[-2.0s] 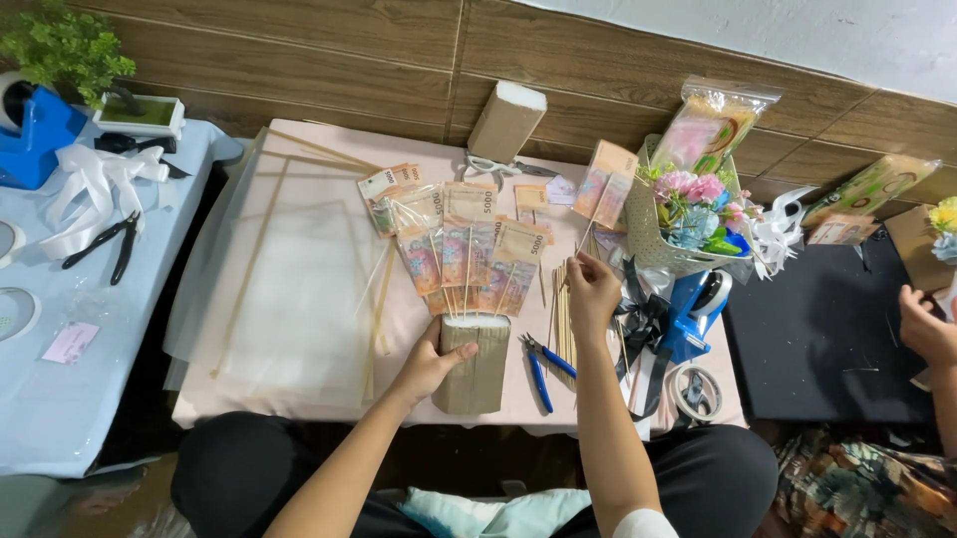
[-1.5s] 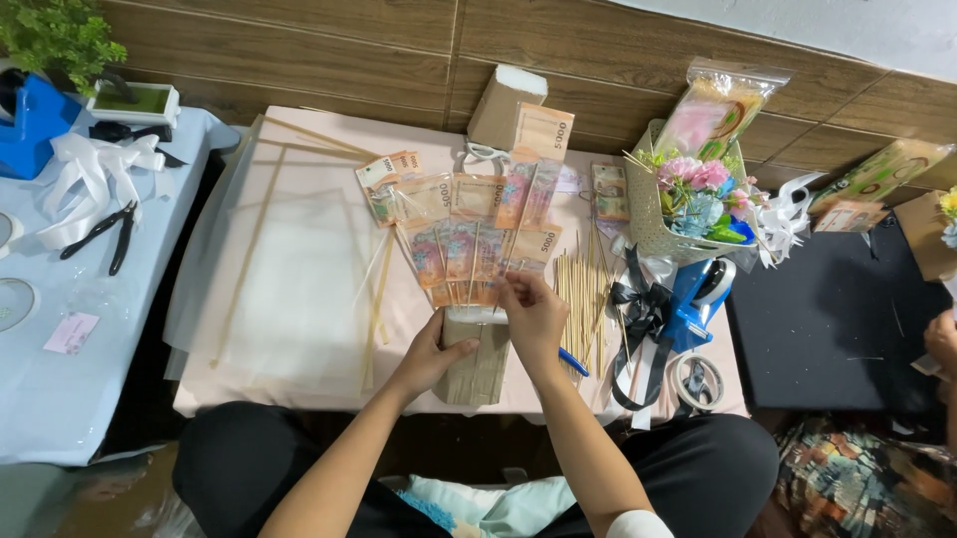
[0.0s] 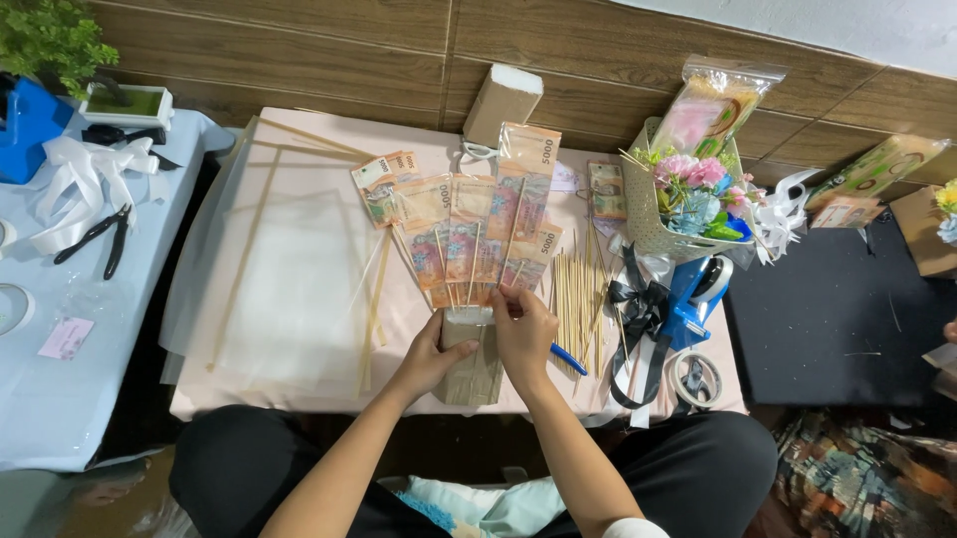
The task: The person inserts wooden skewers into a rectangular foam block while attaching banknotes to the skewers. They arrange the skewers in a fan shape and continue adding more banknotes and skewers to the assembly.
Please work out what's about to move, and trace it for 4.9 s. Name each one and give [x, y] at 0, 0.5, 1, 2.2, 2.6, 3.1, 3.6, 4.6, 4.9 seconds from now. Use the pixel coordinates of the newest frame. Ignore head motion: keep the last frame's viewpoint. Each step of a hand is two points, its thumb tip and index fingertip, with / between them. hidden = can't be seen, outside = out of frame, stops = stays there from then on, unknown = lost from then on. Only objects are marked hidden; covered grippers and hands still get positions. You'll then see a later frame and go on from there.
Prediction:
paper-wrapped foam block with banknote fan: [470, 356] [467, 357] [470, 356] [470, 356] [472, 357] [471, 357] [472, 357] [458, 339] [455, 337]
banknote on a skewer: [523, 184] [525, 198] [524, 201] [524, 215] [523, 215] [525, 219] [520, 231] [471, 217] [465, 215]
left hand: [487, 345]/[474, 316] [487, 345]/[474, 317] [487, 349]/[475, 318] [488, 343]/[475, 314] [490, 347]/[479, 315] [490, 349]/[479, 316] [489, 345]/[476, 313] [463, 319]/[443, 296] [459, 316]/[440, 293]
right hand: [493, 292]/[499, 291] [495, 305]/[499, 306] [498, 292]/[504, 292] [498, 305]/[502, 303] [498, 302]/[503, 300] [502, 296]/[506, 300] [499, 306]/[501, 307] [546, 270]/[550, 268] [538, 268]/[544, 270]

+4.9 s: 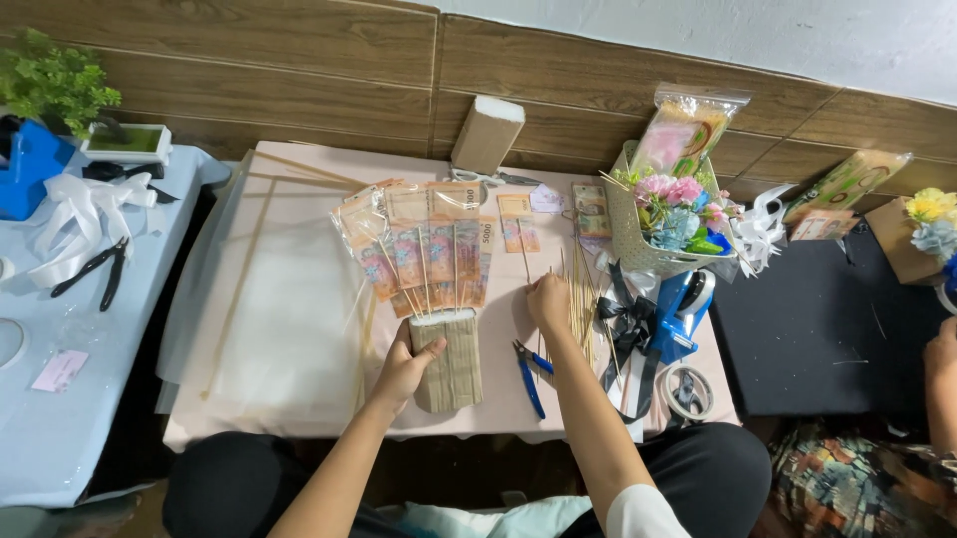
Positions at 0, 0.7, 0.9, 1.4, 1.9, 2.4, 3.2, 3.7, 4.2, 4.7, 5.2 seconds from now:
banknote on a skewer: [455, 239] [482, 246] [484, 248] [485, 250] [483, 251] [485, 251] [487, 251] [489, 254] stops
banknote on a skewer: [519, 226] [571, 188] [563, 198] [556, 201] [535, 209] [538, 220] [540, 226] [542, 238] [547, 244] stops
left hand: [450, 338]/[432, 315] [461, 349]/[447, 322] [461, 352]/[446, 321] [463, 351]/[449, 322] [464, 350]/[450, 325] [464, 352]/[451, 328] [465, 352]/[452, 327] [468, 353]/[455, 328] [473, 359]/[459, 330] [468, 360]/[454, 322] [470, 359]/[457, 330]
right hand: [529, 289]/[535, 291] [512, 300]/[513, 289] [500, 303]/[502, 296] [496, 305]/[500, 304] [489, 316]/[492, 317] [495, 321]/[499, 316] [500, 309]/[522, 297] [499, 320]/[509, 307] [507, 309]/[515, 301] [511, 292]/[517, 292] [510, 299]/[528, 293]

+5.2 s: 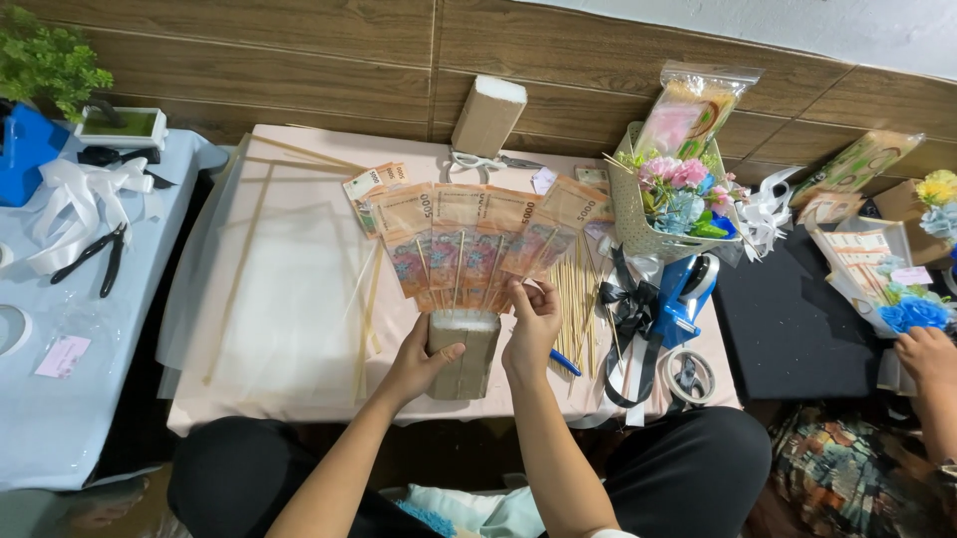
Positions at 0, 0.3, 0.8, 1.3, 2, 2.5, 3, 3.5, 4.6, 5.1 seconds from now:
banknote on a skewer: [553, 230] [548, 224] [546, 224] [544, 224] [544, 230] [541, 231] [538, 237] [538, 238] [534, 245] [533, 246]
right hand: [511, 283]/[529, 277] [504, 284]/[526, 276] [510, 292]/[531, 288] [502, 298]/[506, 300] [502, 305]/[505, 306] [500, 306]/[503, 307] [497, 311]/[503, 313] [501, 301]/[504, 307] [499, 308]/[502, 318] [501, 306]/[500, 316]

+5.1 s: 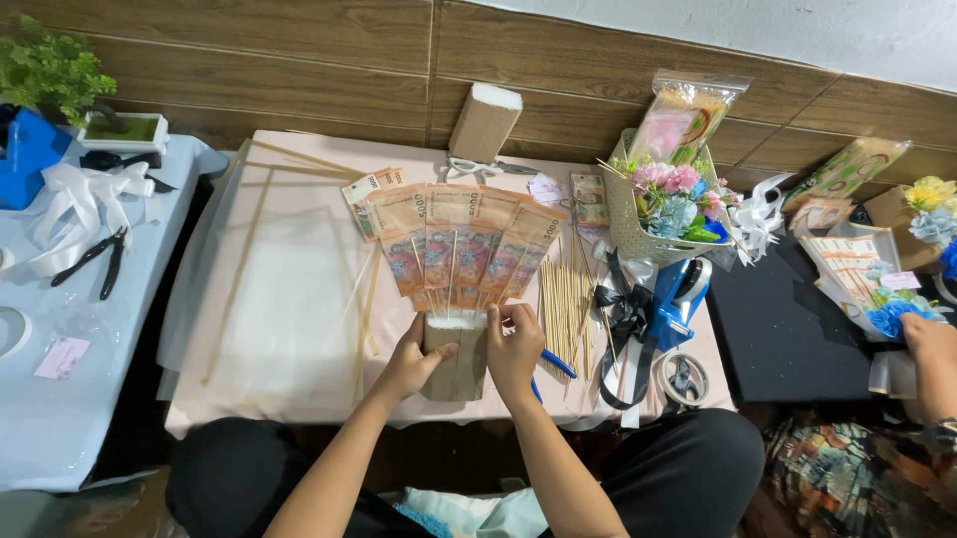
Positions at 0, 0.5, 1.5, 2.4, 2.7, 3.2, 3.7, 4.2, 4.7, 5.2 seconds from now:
paper-wrapped foam block with banknote fan: [455, 354] [454, 356] [457, 358] [458, 359] [458, 357] [457, 356] [450, 342] [465, 335] [482, 354] [471, 349]
banknote on a skewer: [487, 241] [488, 242] [492, 245] [495, 244] [493, 243] [491, 240] [453, 222] hidden hidden hidden
banknote on a skewer: [526, 250] [525, 251] [531, 254] [534, 254] [532, 251] [529, 244] [486, 214] [557, 221] [543, 214] [526, 205]
left hand: [461, 344]/[451, 314] [464, 346]/[452, 325] [461, 354]/[449, 332] [463, 352]/[455, 324] [461, 351]/[449, 329] [464, 347]/[454, 323] [458, 328]/[436, 303] [453, 350]/[471, 319] [476, 356]/[459, 323] [472, 348]/[453, 319]
right hand: [495, 309]/[494, 319] [498, 306]/[497, 318] [547, 288]/[560, 294] [559, 208]/[553, 207] [546, 266]/[588, 240] [484, 304]/[490, 273] [468, 363]/[475, 328] [458, 356]/[484, 310] [494, 346]/[497, 313] [468, 361]/[484, 318]

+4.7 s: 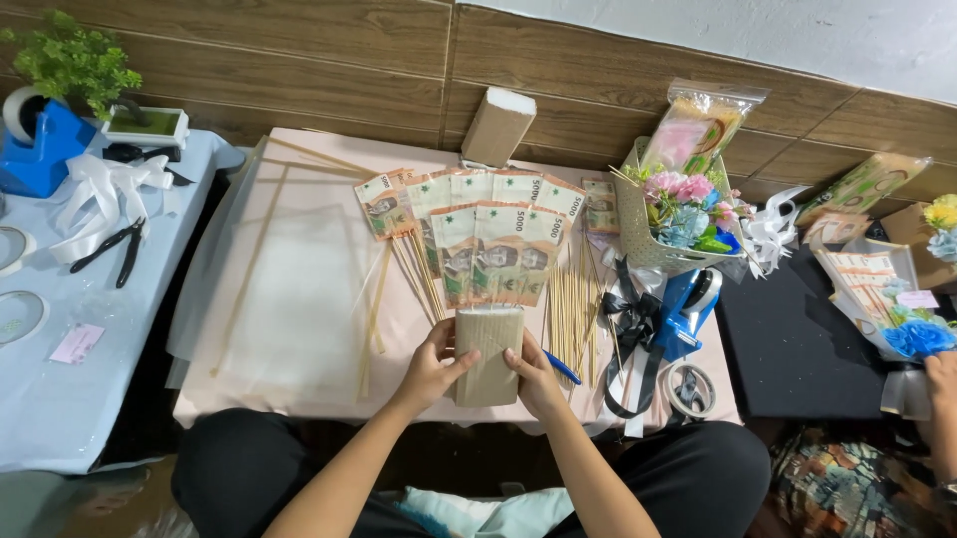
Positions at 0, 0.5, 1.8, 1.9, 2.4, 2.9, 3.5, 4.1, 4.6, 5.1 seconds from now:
paper-wrapped foam block with banknote fan: [487, 356] [477, 350] [342, 293] [345, 295] [430, 329] [437, 332] [438, 334] stops
banknote on a skewer: [555, 218] [538, 208] [294, 134] [298, 133] [466, 177] [483, 183] [491, 187] [494, 189] [496, 189] [509, 192]
bunch of banknote skewers: [387, 206] [387, 206] [404, 200] [423, 192] [514, 238] stops
left hand: [482, 357]/[466, 324] [478, 349]/[460, 319] [343, 283]/[311, 280] [348, 283]/[316, 279] [434, 324]/[406, 302] [441, 328]/[417, 304] [443, 331]/[420, 307] [441, 331]/[420, 309] [442, 333]/[421, 308] [447, 334]/[428, 308]
right hand: [501, 348]/[504, 315] [473, 361]/[491, 319] [438, 285]/[443, 286] [453, 286]/[456, 291] [521, 318]/[538, 309] [530, 312]/[533, 316] [533, 310]/[535, 311] [511, 301]/[528, 306] [517, 300]/[528, 300] [541, 294]/[536, 295]

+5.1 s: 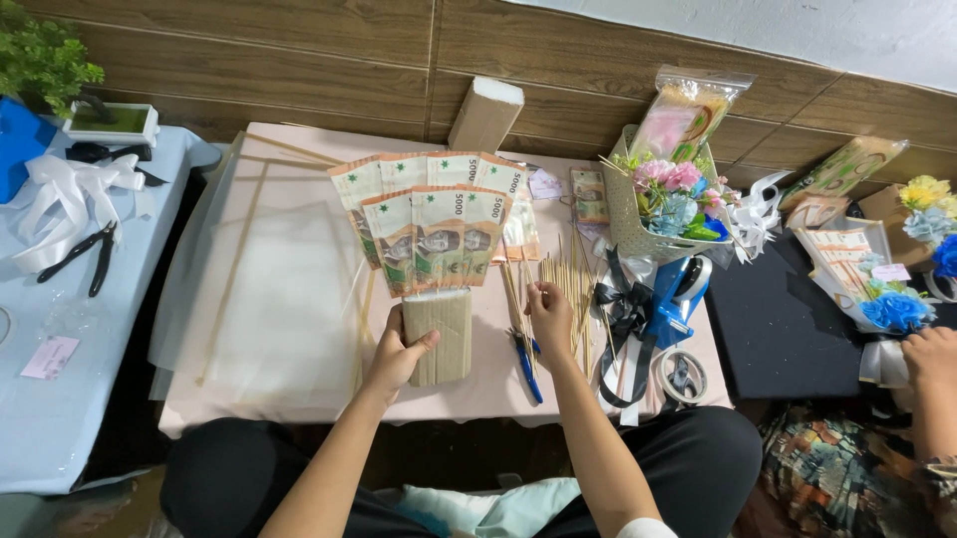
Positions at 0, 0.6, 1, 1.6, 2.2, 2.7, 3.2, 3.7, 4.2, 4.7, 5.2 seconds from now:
paper-wrapped foam block with banknote fan: [438, 336] [457, 348] [454, 348] [455, 347] [456, 345] [456, 347] [455, 346] [455, 346] [455, 347] [453, 348] [471, 377]
banknote on a skewer: [499, 185] [548, 224] [543, 221] [545, 221] [540, 213] [542, 214] [544, 216] [537, 217] [540, 222] [540, 222] hidden
banknote on a skewer: [522, 232] [693, 189] [660, 132] [611, 123] [615, 119] [608, 125] [612, 125] [619, 136] [598, 162] [596, 168] [517, 137]
left hand: [441, 333]/[420, 307] [459, 354]/[444, 320] [456, 353]/[440, 318] [458, 353]/[445, 320] [456, 350]/[444, 316] [457, 350]/[445, 318] [459, 349]/[445, 315] [458, 347]/[446, 315] [456, 346]/[444, 314] [453, 342]/[442, 310] [482, 374]/[467, 315]
right hand: [534, 288]/[528, 289] [580, 270]/[584, 256] [557, 236]/[560, 222] [536, 238]/[538, 218] [536, 231]/[538, 213] [531, 234]/[533, 219] [527, 236]/[531, 230] [522, 243]/[526, 242] [502, 272]/[508, 270] [498, 277]/[504, 276] [485, 276]/[493, 276]

